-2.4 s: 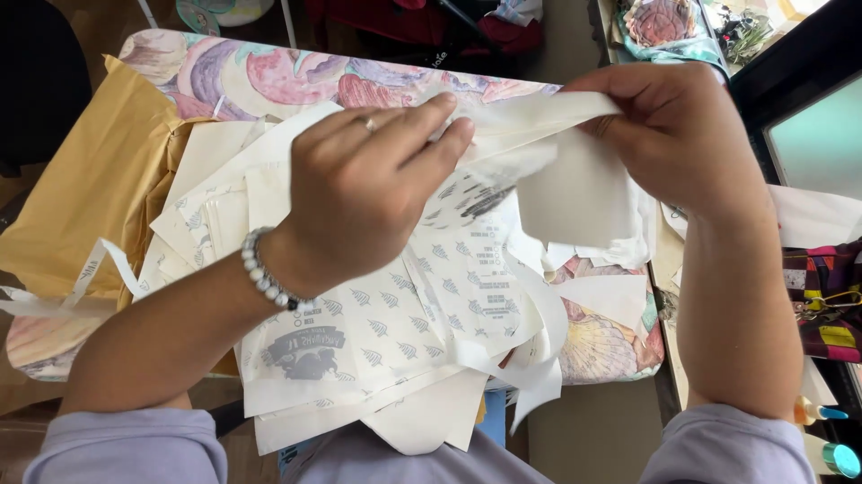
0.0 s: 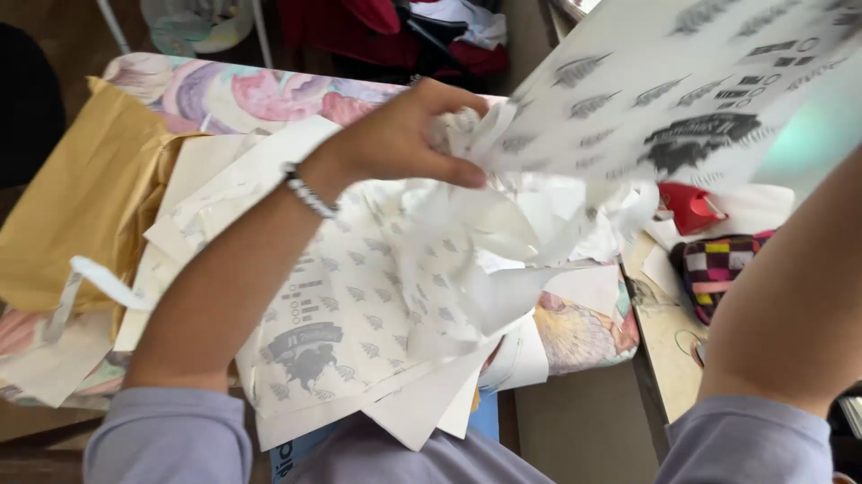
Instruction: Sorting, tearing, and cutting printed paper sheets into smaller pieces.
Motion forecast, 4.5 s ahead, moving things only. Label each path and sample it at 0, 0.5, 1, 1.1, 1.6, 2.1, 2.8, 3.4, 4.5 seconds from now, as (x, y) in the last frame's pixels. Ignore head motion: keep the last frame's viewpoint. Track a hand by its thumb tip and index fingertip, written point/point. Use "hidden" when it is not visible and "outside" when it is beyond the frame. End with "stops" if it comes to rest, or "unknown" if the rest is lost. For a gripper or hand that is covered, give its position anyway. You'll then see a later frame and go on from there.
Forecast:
stack of printed paper sheets: (673, 94) (667, 135) (662, 162) (637, 182) (613, 187) (592, 198) (598, 191) (606, 165) (616, 128)
tangle of white paper strips: (478, 262) (519, 274) (541, 280) (540, 283) (528, 283) (522, 253) (514, 249) (530, 254) (549, 267)
left hand: (490, 184)/(499, 149) (491, 150)/(449, 14) (533, 217)/(538, 193) (526, 236)/(524, 200) (523, 206)/(522, 199) (510, 218)/(479, 210) (472, 221)/(457, 189) (538, 208)/(519, 174) (540, 191)/(527, 175)

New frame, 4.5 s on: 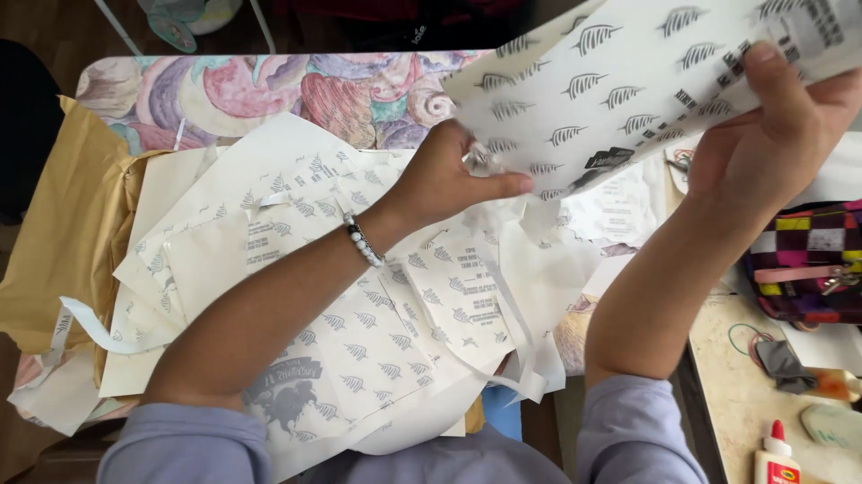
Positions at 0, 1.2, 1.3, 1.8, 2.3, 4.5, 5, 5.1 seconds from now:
stack of printed paper sheets: (633, 91) (418, 293) (376, 365) (352, 338) (256, 269) hidden hidden hidden
tangle of white paper strips: (539, 289) outside outside outside outside (397, 469) (404, 396) (409, 398)
left hand: (532, 186)/(519, 163) (148, 305)/outside (264, 345)/(113, 162) (293, 309)/(282, 268) (199, 294)/(132, 215) unknown
right hand: (753, 52)/(836, 6) (488, 191)/(494, 159) (434, 299)/(442, 272) (407, 393)/(429, 272) (451, 322)/(427, 241) (393, 331)/(398, 329) (443, 317)/(428, 305) (435, 337)/(412, 296)

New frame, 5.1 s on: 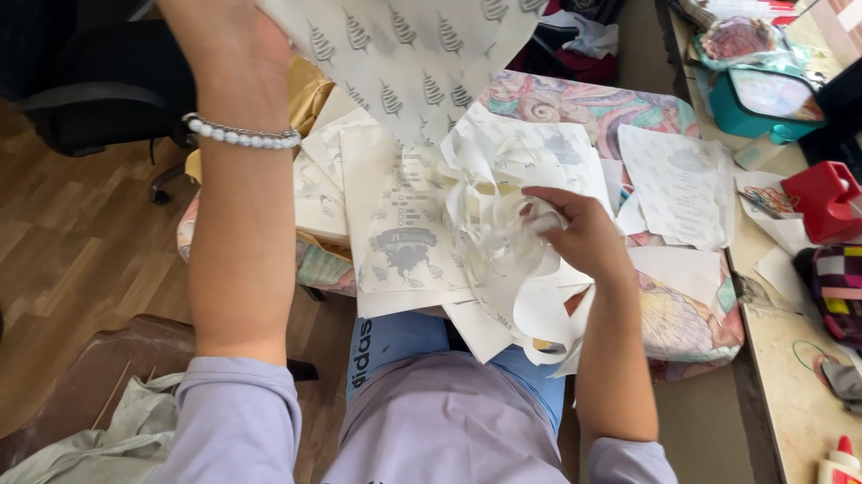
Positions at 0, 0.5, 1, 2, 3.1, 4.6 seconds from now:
stack of printed paper sheets: hidden (380, 56) (150, 89) (158, 63) (295, 183) (405, 196)
tangle of white paper strips: (519, 255) (494, 242) (486, 224) (478, 236) (504, 290) (504, 290)
single printed paper sheet: hidden hidden hidden hidden (332, 122) (767, 66)
right hand: (539, 231)/(530, 192) (443, 166)/(459, 74) (491, 175)/(477, 185) (499, 124)/(484, 134) (430, 135)/(419, 110) outside

